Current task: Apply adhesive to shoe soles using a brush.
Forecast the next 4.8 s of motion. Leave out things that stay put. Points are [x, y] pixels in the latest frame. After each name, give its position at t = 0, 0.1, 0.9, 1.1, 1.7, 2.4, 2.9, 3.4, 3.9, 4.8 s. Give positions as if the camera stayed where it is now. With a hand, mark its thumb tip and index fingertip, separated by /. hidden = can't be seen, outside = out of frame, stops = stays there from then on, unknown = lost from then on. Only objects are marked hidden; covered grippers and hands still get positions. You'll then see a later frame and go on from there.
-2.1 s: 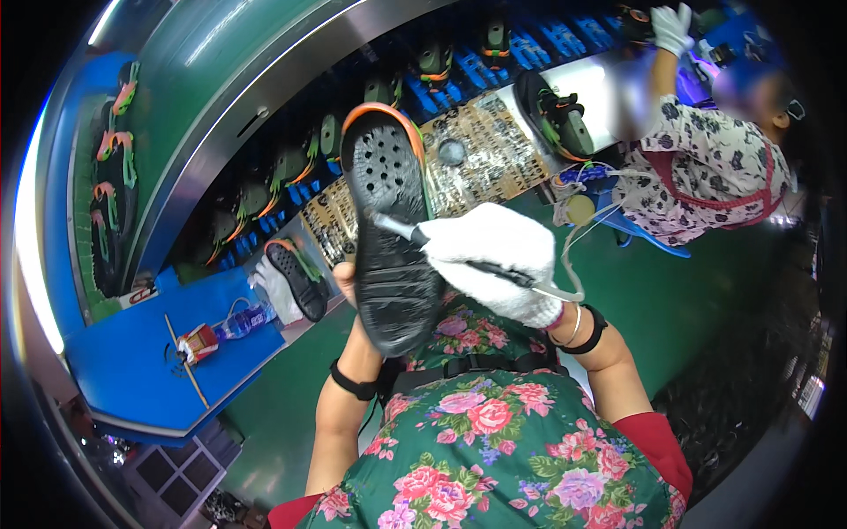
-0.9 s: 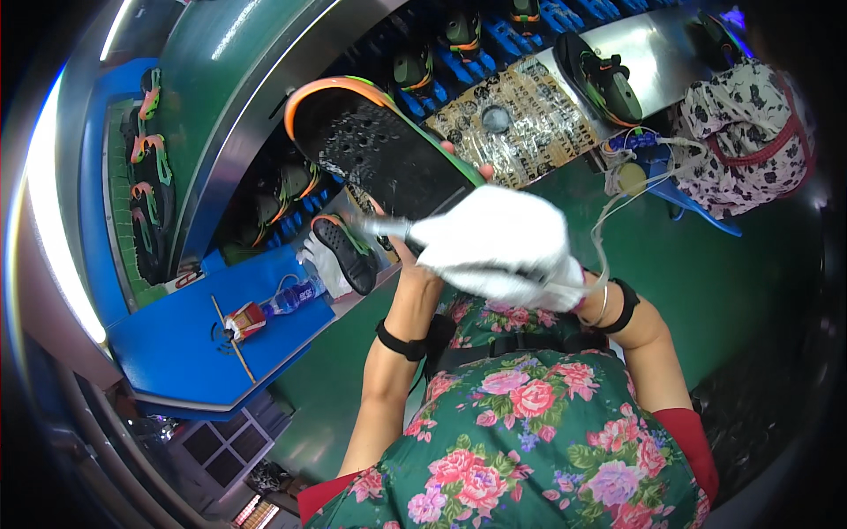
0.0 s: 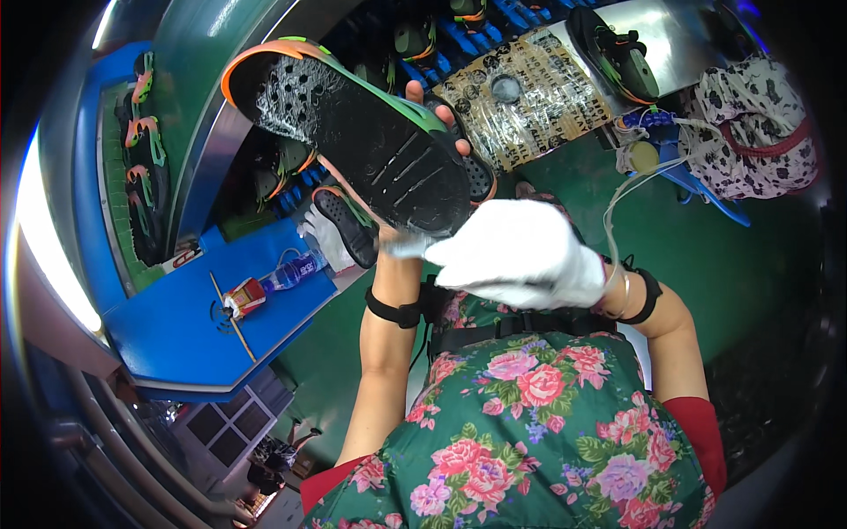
glue brush with feed tube: [416, 246] [422, 233] [421, 226] [418, 271] [418, 70] [512, 173] [473, 179] [481, 183] [517, 142] [494, 110]
black sole with orange-green trim: [355, 136] [356, 135] [418, 131] [422, 125] [434, 165] [269, 226] [160, 120] [160, 133] hidden hidden
left hand: [314, 156]/[390, 80] [312, 162]/[388, 86] [336, 139]/[421, 112] [348, 137]/[409, 114] [394, 163]/[451, 141] [247, 271]/[284, 200] [166, 193]/[191, 136] [176, 132]/[132, 183] outside [278, 13]/[241, 36]
right hand: [469, 284]/[447, 274] [472, 260]/[459, 247] [473, 261]/[456, 252] [481, 290]/[453, 287] [468, 107]/[443, 95] [550, 171]/[537, 154] [500, 174]/[487, 158] [505, 179]/[494, 165] [545, 144]/[534, 128] [515, 100]/[498, 96]

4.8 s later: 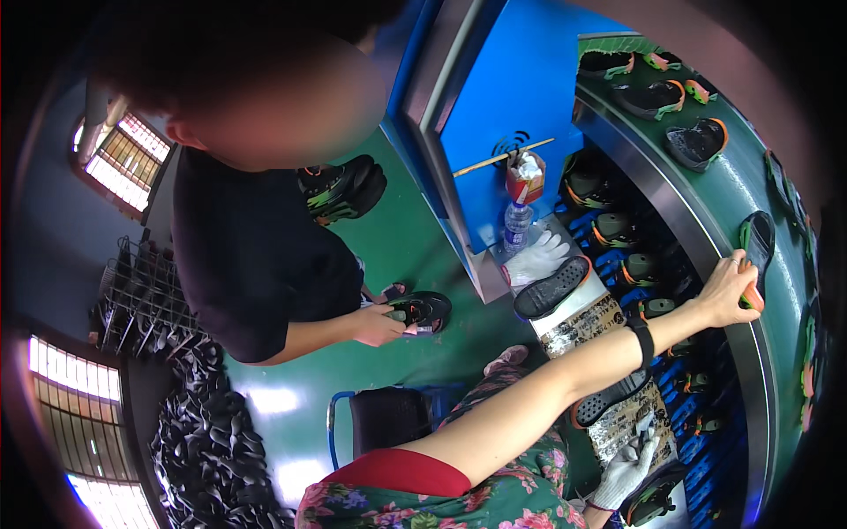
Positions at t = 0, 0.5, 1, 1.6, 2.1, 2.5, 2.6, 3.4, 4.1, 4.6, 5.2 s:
glue brush with feed tube: [644, 430] [647, 445] [655, 466] [647, 445] [640, 448] [607, 509] [599, 523] [608, 511] [627, 464] [642, 416] [650, 421]
black sole with orange-green trim: [552, 287] [552, 287] [552, 287] [495, 320] [581, 359] [620, 435] [625, 451] [640, 469] stops
black sole with orange-green trim: [756, 258] [758, 272] [753, 267] [751, 271] [751, 271] [751, 271] [751, 271] [751, 271] [751, 271] [738, 238] [662, 252]
left hand: [750, 316]/[747, 282] [750, 337]/[754, 287] [749, 325]/[758, 265] [523, 335]/[530, 295] [603, 358]/[595, 329] [642, 431]/[656, 408] [642, 449]/[657, 424] [641, 446]/[654, 427] [667, 383]/[680, 367] [721, 238]/[718, 224] [643, 259]/[651, 241]
right hand: [651, 444]/[652, 432] [654, 455]/[654, 439] [658, 476]/[662, 465] [654, 457]/[654, 446] [646, 463]/[650, 451] [602, 525]/[606, 522] outside [599, 528]/[608, 526] [624, 482]/[631, 471] [634, 434]/[644, 424] [647, 440]/[654, 430]

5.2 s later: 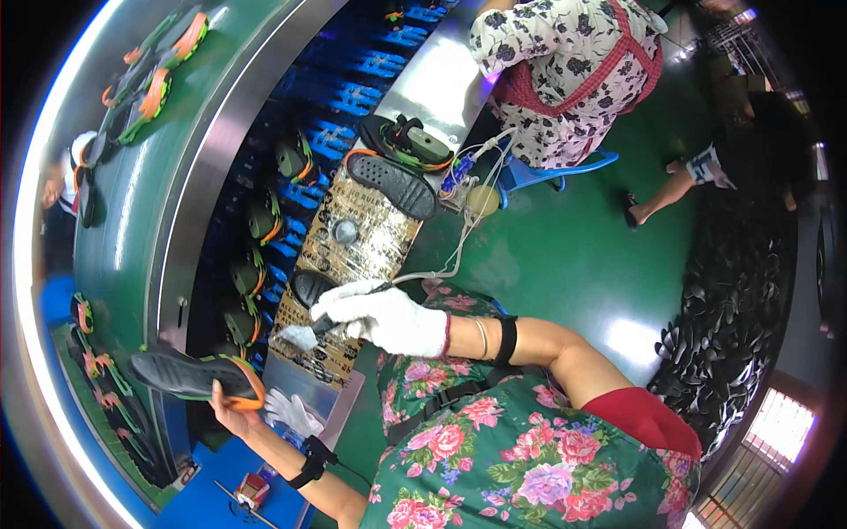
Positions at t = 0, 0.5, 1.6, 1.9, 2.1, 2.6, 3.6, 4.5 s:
glue brush with feed tube: [315, 331] [318, 310] [353, 259] [343, 278] [333, 292] [320, 301] outside [432, 172]
black sole with orange-green trim: [199, 377] [347, 305] [362, 278] [359, 286] [351, 300] [336, 299] outside [422, 210]
left hand: [217, 385]/[201, 370] [351, 328]/[371, 303] [365, 247]/[399, 229] [344, 261]/[377, 240] [333, 266]/[368, 243] [317, 249]/[358, 226] outside [325, 192]/[397, 153]
right hand: [336, 309]/[322, 304] [351, 303]/[336, 291] [369, 275]/[361, 256] [370, 295]/[357, 275] [360, 310]/[347, 290] [349, 314]/[332, 294] [671, 3]/outside [476, 202]/[469, 171]

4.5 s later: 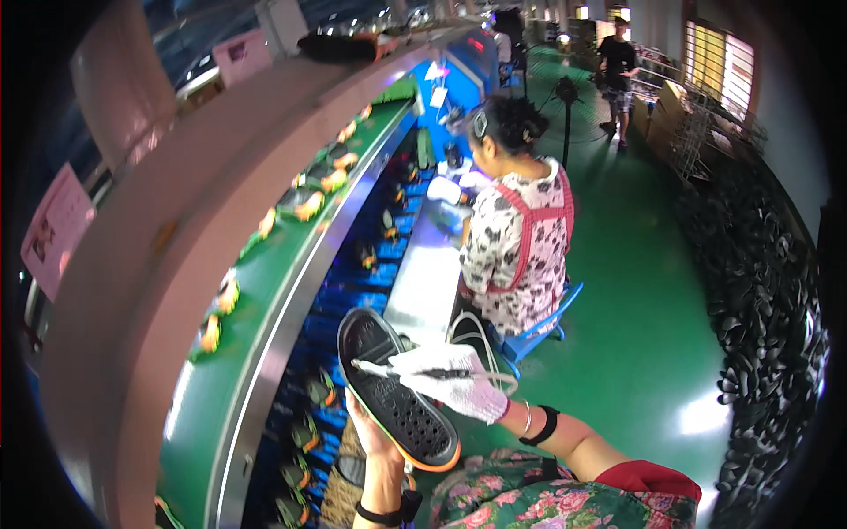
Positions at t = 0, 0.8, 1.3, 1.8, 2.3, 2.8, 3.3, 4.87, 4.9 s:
glue brush with feed tube: [383, 370] [312, 506] [297, 507] [312, 528] [315, 506] outside [334, 515] [349, 517] [349, 517]
black sole with orange-green trim: [396, 391] [368, 500] [349, 524] [346, 508] [347, 506] [322, 506] [303, 498] [297, 490] [297, 490]
left hand: [340, 389]/[376, 362] [329, 518]/[366, 483] outside/[334, 511] outside/[369, 497] [315, 526]/[344, 492] outside/[345, 498] [285, 523]/[325, 488] [278, 507]/[309, 476] [277, 507]/[309, 476]
right hand: [410, 379]/[400, 365] [351, 523]/[333, 521] outside/[316, 525] outside [363, 521]/[336, 515] outside [371, 527]/[352, 526] [378, 517]/[365, 513] [378, 517]/[364, 512]

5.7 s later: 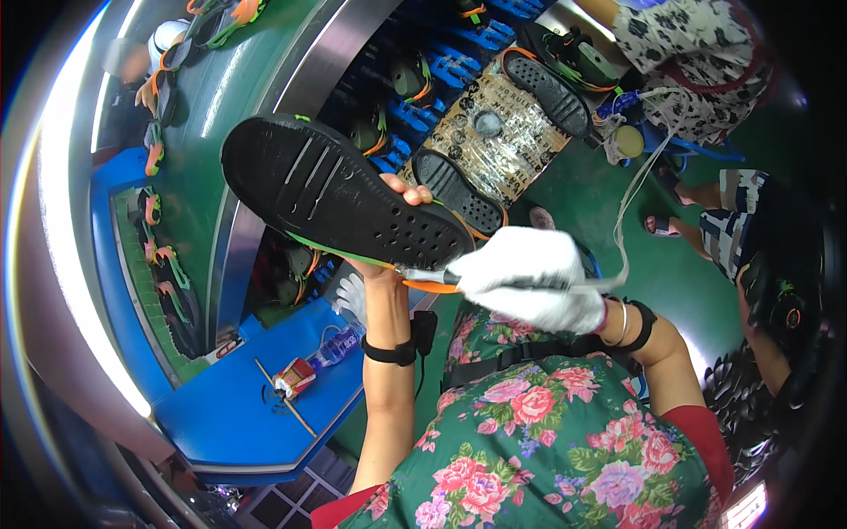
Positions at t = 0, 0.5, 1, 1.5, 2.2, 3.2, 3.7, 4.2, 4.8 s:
glue brush with feed tube: [431, 276] [438, 277] [430, 275] [439, 266] [440, 314] [435, 244] [406, 222] [377, 214] [366, 244]
black sole with orange-green trim: [348, 201] [337, 204] [342, 199] [371, 184] [447, 197] [441, 214] [425, 218] [432, 221] [388, 211]
left hand: [328, 224]/[381, 182] [315, 220]/[378, 183] [308, 225]/[379, 182] [322, 200]/[406, 171] [372, 171]/[446, 168] [426, 235]/[451, 209] [388, 245]/[430, 210] [400, 247]/[439, 207] [359, 239]/[410, 186]
right hand: [479, 295]/[467, 282] [485, 297]/[473, 287] [480, 299]/[476, 290] [485, 292]/[472, 283] [490, 330]/[465, 332] [482, 250]/[465, 245] [458, 239]/[443, 234] [447, 247]/[414, 237] [427, 254]/[409, 251]

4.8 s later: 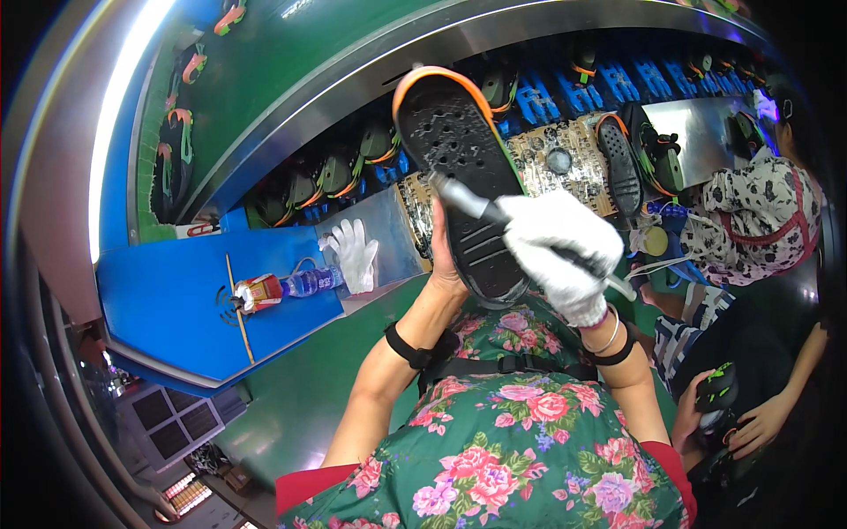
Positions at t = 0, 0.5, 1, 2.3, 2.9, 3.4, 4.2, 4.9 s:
glue brush with feed tube: [472, 204] [463, 209] [466, 213] [454, 260] [491, 164] [495, 212] [519, 217] [462, 207]
black sole with orange-green trim: [462, 185] [441, 151] [415, 151] [466, 175] [479, 184] [212, 167] hidden hidden
black sole with orange-green trim: hidden hidden hidden hidden hidden hidden outside [377, 179]
left hand: [426, 194]/[489, 176] [403, 173]/[492, 140] [381, 168]/[455, 122] [391, 154]/[466, 156] [426, 174]/[481, 170] [178, 201]/[222, 136] outside [376, 200]/[399, 185]
right hand: [519, 243]/[516, 232] [491, 270]/[481, 244] [497, 270]/[497, 254] [491, 308]/[470, 301] [533, 199]/[528, 187] [529, 222]/[523, 201] [555, 228]/[544, 211] [509, 220]/[497, 194]

